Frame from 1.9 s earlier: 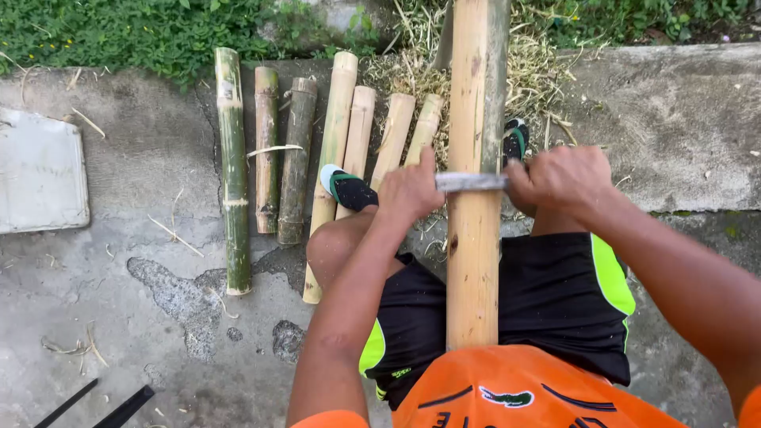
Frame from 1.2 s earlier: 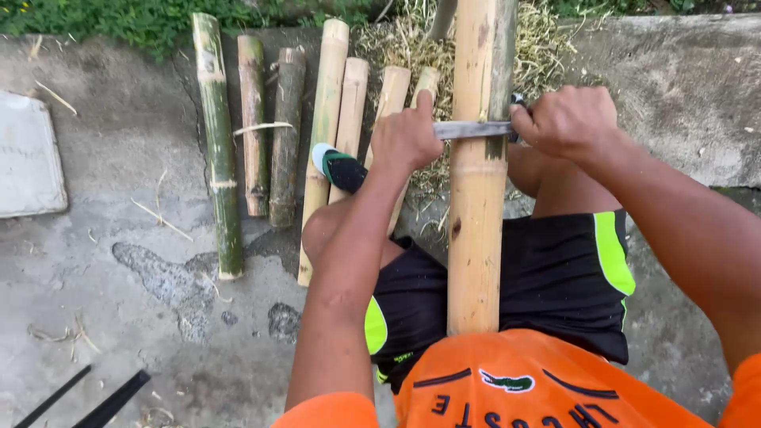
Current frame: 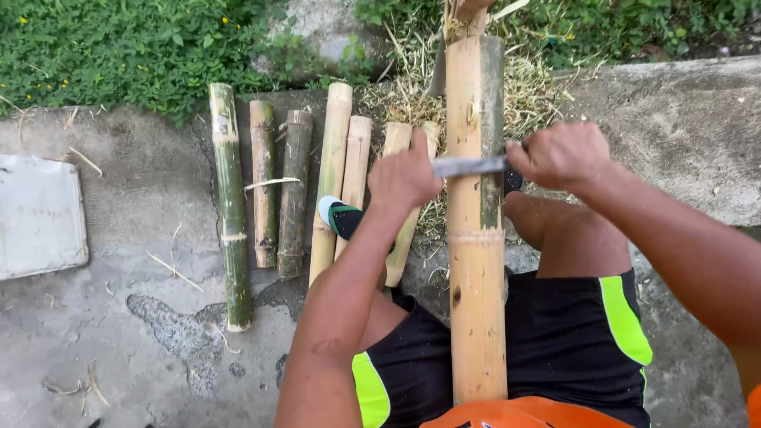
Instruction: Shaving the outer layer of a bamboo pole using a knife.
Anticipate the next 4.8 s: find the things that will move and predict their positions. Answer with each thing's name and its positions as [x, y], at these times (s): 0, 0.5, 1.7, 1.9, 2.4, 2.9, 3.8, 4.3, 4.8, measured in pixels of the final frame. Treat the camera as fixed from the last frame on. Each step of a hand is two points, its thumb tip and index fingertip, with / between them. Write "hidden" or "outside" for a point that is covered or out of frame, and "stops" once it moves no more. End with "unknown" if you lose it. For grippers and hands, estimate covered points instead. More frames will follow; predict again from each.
steel knife: [471, 165] [465, 122] [469, 239] [481, 264] [476, 246] [481, 249] [479, 219] [481, 229] [473, 183]
left hand: [427, 174]/[417, 149] [424, 129]/[411, 109] [425, 244]/[415, 220] [440, 260]/[429, 232] [438, 247]/[428, 221] [440, 246]/[429, 218] [444, 219]/[422, 192] [441, 220]/[429, 180] [436, 182]/[423, 154]
right hand: [511, 146]/[549, 172] [506, 97]/[549, 128] [510, 225]/[537, 246] [524, 252]/[538, 261] [517, 233]/[531, 244] [525, 236]/[542, 247] [518, 204]/[548, 230] [521, 202]/[549, 227] [516, 170]/[539, 190]

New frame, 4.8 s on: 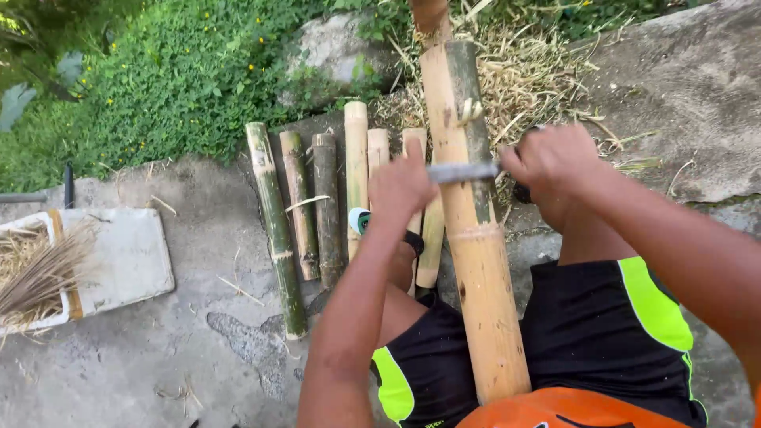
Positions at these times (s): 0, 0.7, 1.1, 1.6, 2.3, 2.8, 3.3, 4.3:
steel knife: [464, 172] [468, 172] [443, 81] [443, 63] [436, 45] [456, 138] [477, 234] [471, 227]
left hand: [427, 177]/[411, 153] [433, 174]/[412, 147] [407, 91]/[387, 73] [403, 64]/[385, 49] [400, 54]/[379, 44] [418, 142]/[401, 122] [441, 241]/[427, 219] [436, 231]/[420, 205]
right hand: [504, 152]/[535, 168] [503, 140]/[539, 160] [485, 58]/[514, 80] [482, 32]/[521, 54] [473, 13]/[516, 37] [495, 118]/[523, 137] [516, 224]/[537, 231] [512, 198]/[537, 212]

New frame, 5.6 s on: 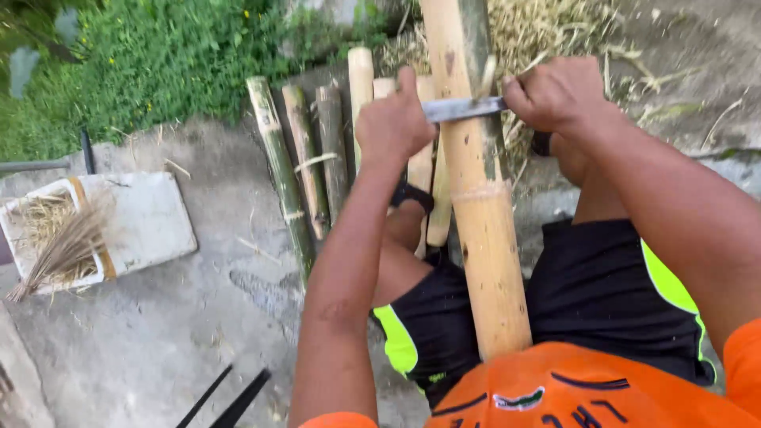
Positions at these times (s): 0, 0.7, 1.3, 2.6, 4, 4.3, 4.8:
steel knife: [464, 108] [456, 82] [458, 88] [443, 6] [470, 187] [467, 181] [456, 150]
left hand: [423, 114]/[404, 88] [419, 86]/[395, 63] [418, 96]/[394, 61] [404, 19]/[380, 7] [433, 197]/[418, 171] [433, 189]/[412, 164] [415, 157]/[398, 132]
right hand: [508, 79]/[535, 102] [503, 56]/[536, 81] [503, 57]/[539, 85] outside [515, 166]/[532, 181] [509, 161]/[532, 177] [502, 128]/[531, 149]

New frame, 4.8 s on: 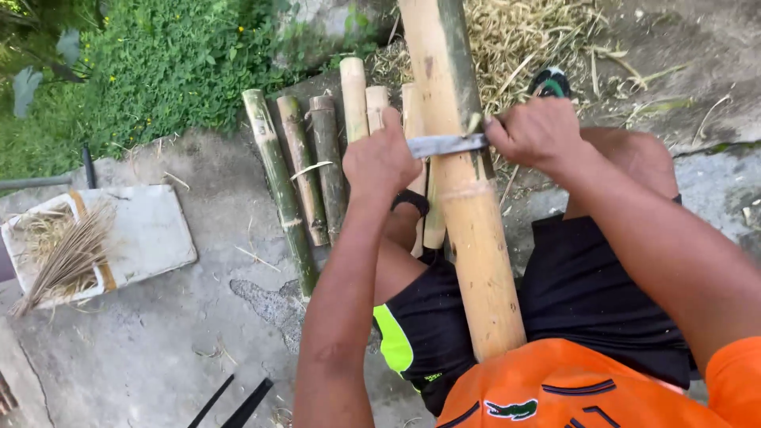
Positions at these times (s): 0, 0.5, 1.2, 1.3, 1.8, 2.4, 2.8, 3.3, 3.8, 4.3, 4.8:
steel knife: [448, 144] [452, 99] [452, 105] [466, 142] [428, 20] outside [454, 136] [471, 188] [467, 194] stops
left hand: [407, 152]/[389, 128] [409, 112]/[389, 87] [429, 105]/[385, 72] [425, 141]/[401, 110] [384, 31]/outside outside [416, 143]/[397, 117] [442, 186]/[416, 165] [434, 192]/[413, 165] [434, 195]/[415, 174] [425, 189]/[409, 164]
right hand: [494, 120]/[524, 139] [496, 71]/[525, 96] [496, 80]/[528, 96] [506, 98]/[535, 121] outside/[517, 7] outside [498, 111]/[523, 130] [509, 168]/[520, 184] [504, 169]/[519, 182] [506, 174]/[519, 189] [499, 164]/[512, 180]

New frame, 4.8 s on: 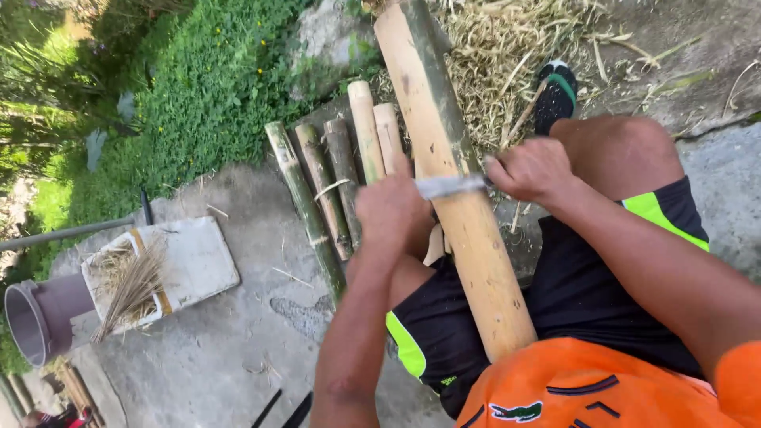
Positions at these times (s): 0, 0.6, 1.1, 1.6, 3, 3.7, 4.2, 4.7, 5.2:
steel knife: [452, 185] [445, 156] [438, 138] [411, 52] [425, 46] [426, 54] [414, 23] outside [416, 15]
left hand: [412, 187]/[394, 165] [406, 160]/[386, 136] [405, 148]/[372, 110] [371, 61]/[350, 41] [391, 51]/[360, 35] [393, 68]/[361, 49] [383, 23]/[350, 13] outside [380, 8]/outside
right hand: [485, 156]/[503, 170] [483, 133]/[512, 151] [476, 106]/[507, 124] [447, 22]/[470, 43] [463, 13]/[495, 37] [462, 17]/[502, 36] outside outside outside

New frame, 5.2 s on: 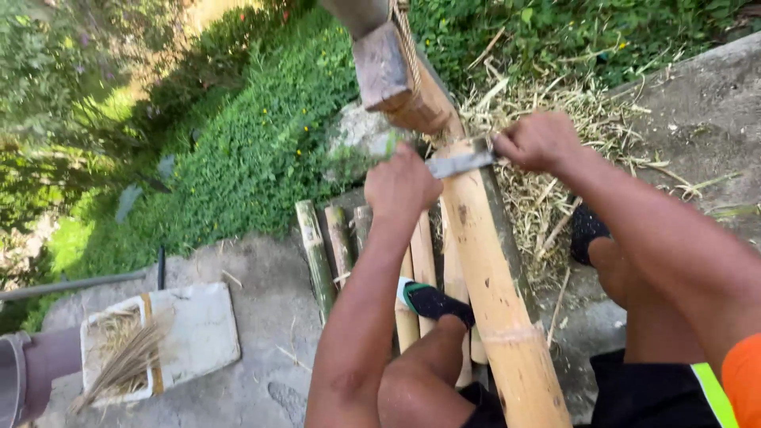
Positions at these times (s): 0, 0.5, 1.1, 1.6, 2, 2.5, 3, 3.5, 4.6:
steel knife: [461, 162] [455, 145] [436, 241] [501, 283] [499, 341] [502, 353] [512, 359] [502, 355] [501, 343]
thick, partly shaved bamboo pole: [507, 309] [507, 309] [505, 341] [508, 319] [504, 305] stops
left hand: [432, 160]/[400, 143] [416, 157]/[398, 144] [553, 400]/[494, 359] [516, 381]/[530, 358] [465, 373]/[431, 336] [466, 347]/[453, 335] [468, 356]/[455, 333] [468, 355]/[454, 332] [469, 351]/[449, 319]
right hand: [496, 123]/[523, 140] [487, 113]/[521, 131] [476, 246]/[528, 250] [576, 320]/[602, 307] [551, 353]/[598, 353] [535, 360]/[563, 355] [551, 341]/[582, 344] [536, 343]/[571, 348] [536, 333]/[559, 331]

